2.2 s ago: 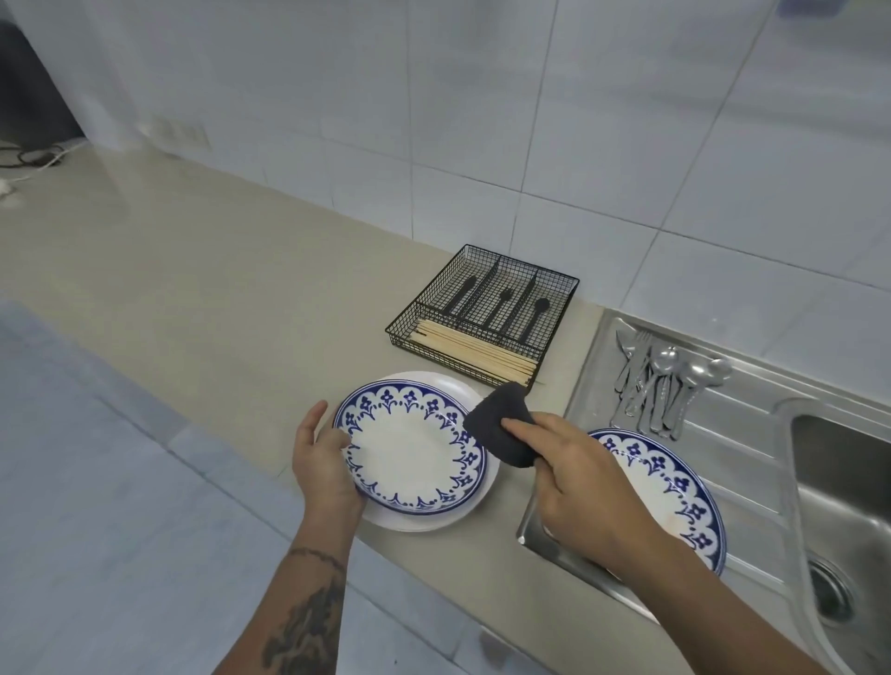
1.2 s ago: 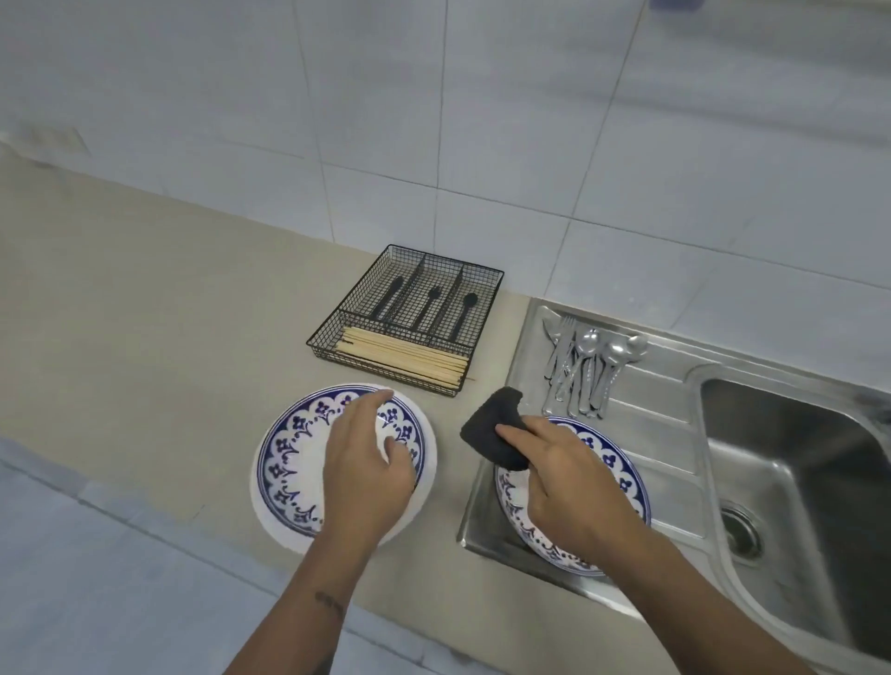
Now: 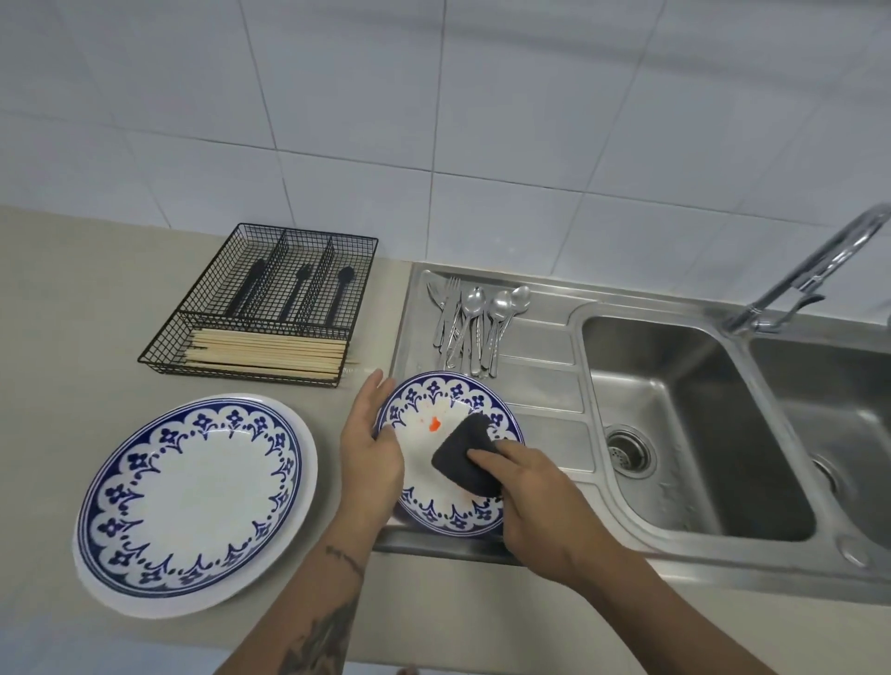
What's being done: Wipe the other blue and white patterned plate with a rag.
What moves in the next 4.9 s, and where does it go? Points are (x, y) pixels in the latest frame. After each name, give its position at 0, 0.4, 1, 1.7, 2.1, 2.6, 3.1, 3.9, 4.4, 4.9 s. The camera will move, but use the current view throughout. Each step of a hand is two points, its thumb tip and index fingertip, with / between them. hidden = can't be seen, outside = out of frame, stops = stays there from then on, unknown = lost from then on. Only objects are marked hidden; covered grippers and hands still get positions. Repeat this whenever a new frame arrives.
small blue and white patterned plate: (448, 454) (469, 450) (478, 420) (448, 404) (490, 420) (495, 408) (455, 413) (469, 411) (459, 412) (461, 378)
dark rag: (469, 455) (461, 414) (505, 413) (508, 427) (497, 409) (452, 448) (492, 448) (472, 419) (504, 415) (432, 440)
left hand: (385, 436)/(384, 374) (399, 424)/(396, 358) (406, 398)/(404, 322) (384, 386)/(374, 313) (417, 382)/(407, 315) (410, 357)/(401, 300) (385, 364)/(370, 308) (398, 354)/(382, 309) (392, 375)/(370, 316) (388, 349)/(369, 307)
right hand: (502, 495)/(471, 444) (473, 455)/(466, 395) (484, 434)/(489, 361) (488, 434)/(494, 364) (483, 400)/(474, 344) (434, 441)/(410, 365) (487, 454)/(473, 385) (457, 451)/(450, 370) (492, 409)/(486, 344) (420, 450)/(403, 395)

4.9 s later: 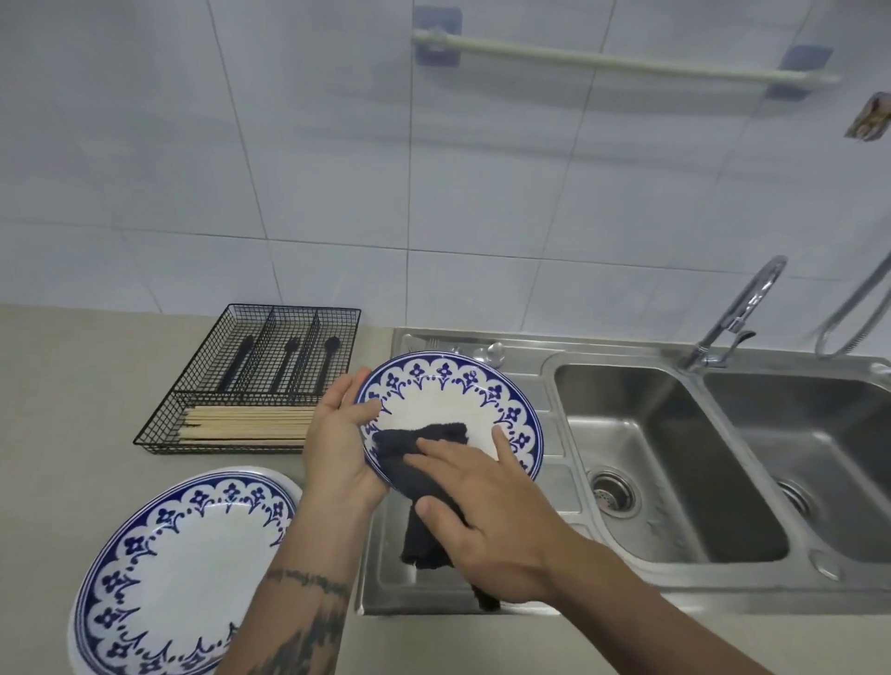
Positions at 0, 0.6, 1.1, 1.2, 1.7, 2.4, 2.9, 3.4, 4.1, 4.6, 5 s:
small blue and white patterned plate: (450, 429) (480, 454) (464, 449) (489, 458) (455, 420) (471, 451) (479, 446) (474, 425) (507, 411) stops
dark rag: (429, 487) (458, 428) (505, 445) (473, 417) (461, 466) (537, 422) (513, 370) (490, 404) (554, 409) (551, 410) (555, 417)
left hand: (382, 410)/(362, 373) (414, 408)/(399, 368) (406, 411)/(392, 371) (420, 411)/(408, 374) (382, 411)/(364, 375) (412, 388)/(421, 357) (426, 346)/(427, 316) (416, 331)/(411, 299) (461, 349)/(466, 293) (450, 356)/(447, 306) (439, 358)/(435, 311)
right hand: (420, 496)/(400, 449) (442, 447)/(435, 386) (491, 441)/(480, 397) (464, 440)/(456, 386) (453, 504)/(429, 470) (519, 444)/(495, 409) (523, 418)/(502, 359) (500, 389)/(491, 323) (567, 384)/(559, 309) (544, 396)/(574, 313) (557, 405)/(566, 316)

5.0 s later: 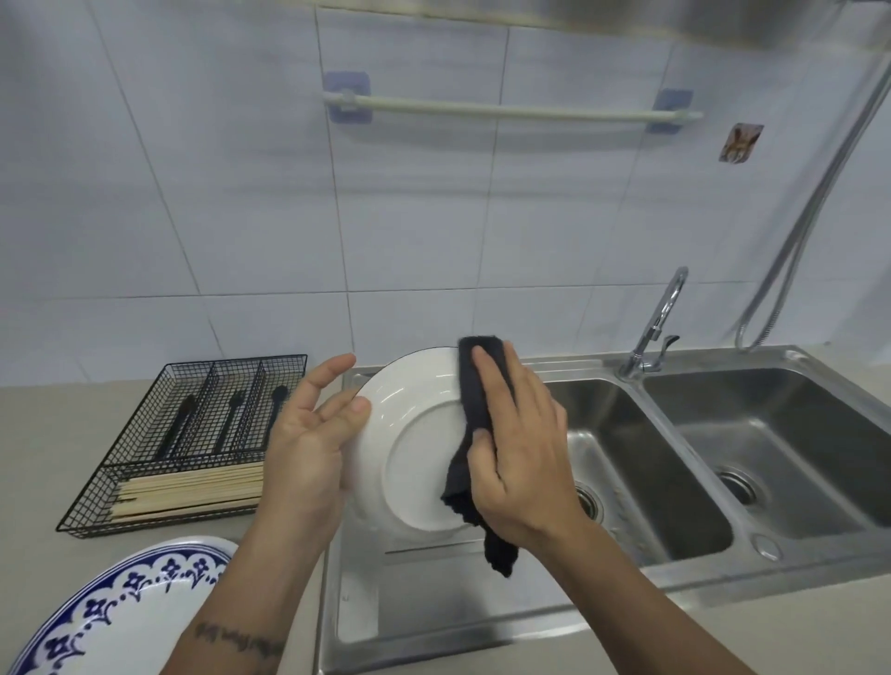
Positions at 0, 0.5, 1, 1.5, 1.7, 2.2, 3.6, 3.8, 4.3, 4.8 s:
small blue and white patterned plate: (430, 445) (434, 414) (469, 397) (447, 413) (448, 416) (447, 422) (426, 403) (408, 409) (420, 409) (422, 466)
dark rag: (482, 445) (465, 486) (432, 432) (454, 403) (478, 414) (462, 405) (487, 414) (476, 422) (428, 469) (446, 494)
left hand: (366, 402)/(357, 357) (368, 387)/(353, 360) (402, 369)/(389, 326) (401, 366)/(389, 320) (389, 376)/(382, 335) (400, 375)/(384, 333) (378, 361)/(373, 318) (374, 352)/(380, 301) (360, 396)/(330, 332) (364, 438)/(347, 373)
right hand: (483, 434)/(481, 348) (473, 475)/(496, 397) (424, 423)/(406, 343) (449, 377)/(442, 319) (484, 379)/(486, 319) (472, 395)/(456, 327) (489, 361)/(475, 309) (457, 383)/(441, 341) (427, 470)/(401, 436) (427, 447)/(420, 423)

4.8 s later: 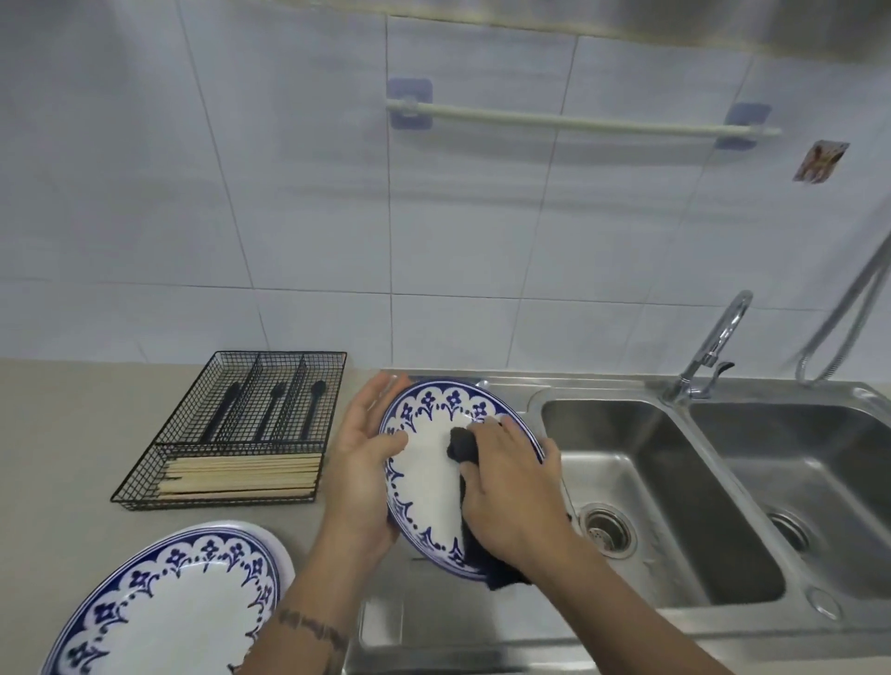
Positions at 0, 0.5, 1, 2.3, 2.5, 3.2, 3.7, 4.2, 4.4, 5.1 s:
small blue and white patterned plate: (462, 477) (428, 483) (406, 482) (264, 555) (186, 613) (166, 633) (163, 633) (176, 628) stops
dark rag: (483, 508) (445, 463) (450, 455) (435, 520) (416, 527) (409, 555) (411, 565) (432, 549) (426, 584) (433, 548)
left hand: (406, 443)/(394, 375) (365, 453)/(348, 400) (345, 450)/(331, 401) (169, 567)/(132, 523) (79, 646)/(37, 614) outside/(28, 649) outside/(29, 640) outside/(47, 642) outside/(30, 652) outside
right hand: (468, 458)/(461, 432) (449, 482)/(434, 436) (444, 490)/(421, 445) (408, 502)/(369, 496) (382, 515)/(342, 512) (370, 544)/(330, 545) (374, 554)/(335, 557) (400, 555)/(375, 539) (395, 573)/(382, 540) (344, 591)/(315, 571)

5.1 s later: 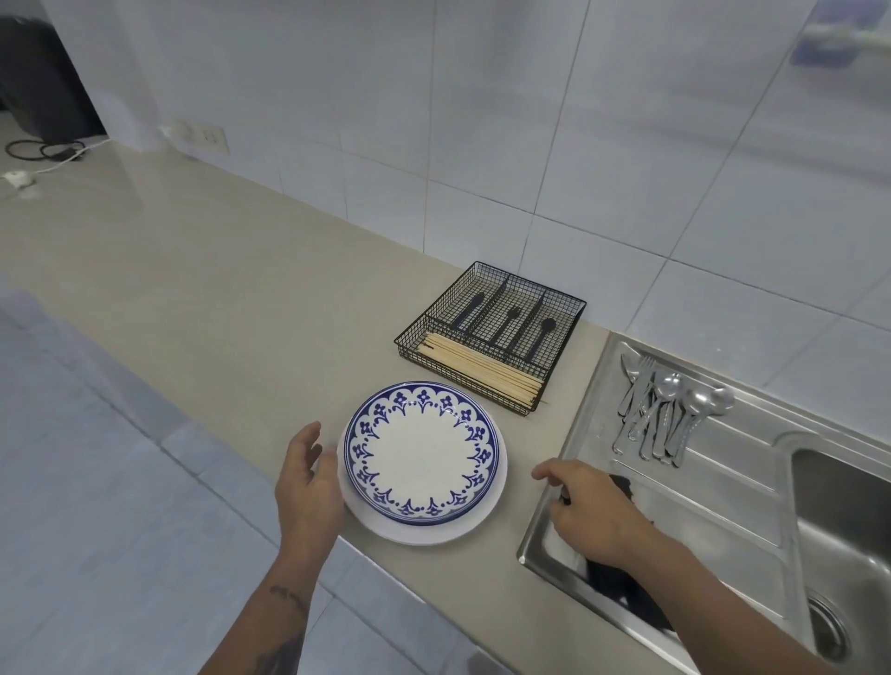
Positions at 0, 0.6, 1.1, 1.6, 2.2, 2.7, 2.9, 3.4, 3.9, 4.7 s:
small blue and white patterned plate: (420, 451) (420, 451) (424, 450) (425, 450) (427, 453) (369, 398) (334, 354) (315, 291) (367, 279) (404, 272)
large blue and white patterned plate: (422, 458) (422, 458) (438, 447) (437, 451) (437, 455) (368, 401) (323, 351) (294, 277) (354, 267) (396, 266)
plain white plate: (423, 468) (423, 468) (439, 459) (437, 464) (439, 468) (373, 415) (328, 366) (300, 294) (357, 282) (398, 280)
left hand: (330, 446)/(323, 419) (334, 429)/(341, 415) (349, 427)/(353, 413) (353, 441)/(345, 424) (353, 447)/(343, 423) (282, 388)/(281, 363) (252, 336)/(253, 315) (254, 257)/(264, 247) (320, 236)/(333, 242) (363, 227)/(373, 230)
right hand: (552, 499)/(530, 470) (511, 451)/(516, 429) (489, 439)/(488, 417) (490, 437)/(491, 413) (493, 428)/(487, 420) (444, 368)/(438, 356) (398, 328)/(394, 317) (365, 275)/(360, 271) (406, 266)/(401, 266) (433, 264)/(435, 268)

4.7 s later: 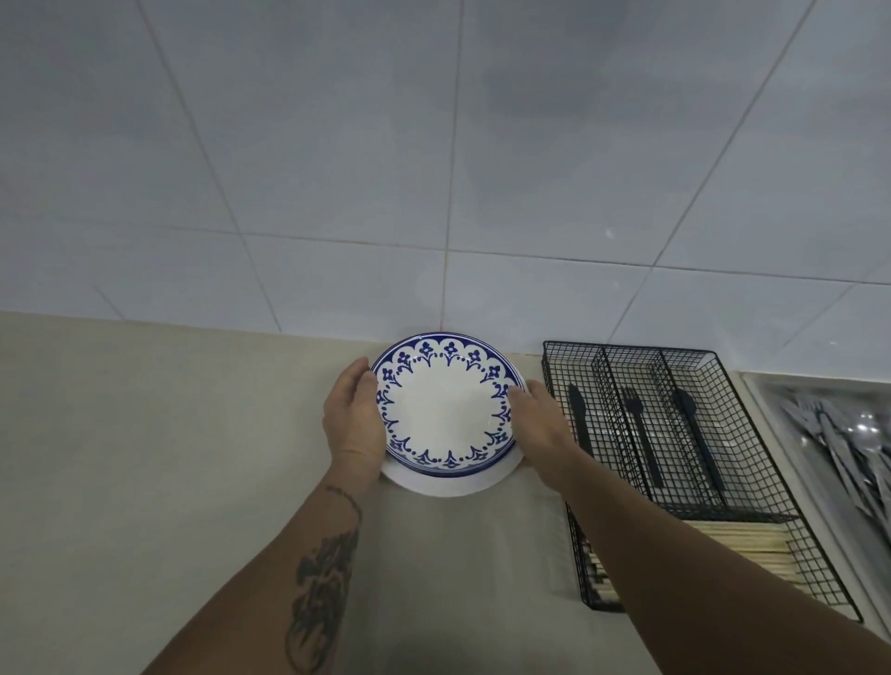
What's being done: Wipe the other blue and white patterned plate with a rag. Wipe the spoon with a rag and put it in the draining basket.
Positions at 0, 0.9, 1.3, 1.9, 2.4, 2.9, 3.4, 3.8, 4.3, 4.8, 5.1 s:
small blue and white patterned plate: (445, 402) (434, 385) stops
plain white plate: (447, 423) (432, 402) stops
dark rag: (885, 665) (885, 665) (885, 665) (885, 665) outside outside outside outside outside outside outside
metal spoon: (876, 466) (876, 466) (876, 466) (876, 466) (876, 466) (876, 466) outside outside outside outside outside
left hand: (370, 375)/(371, 360) (366, 384)/(372, 360) (570, 505)/(592, 486) outside outside outside outside outside outside outside outside
right hand: (517, 392)/(505, 387) (532, 423)/(531, 400) (787, 577)/(753, 544) outside outside outside outside outside outside outside outside

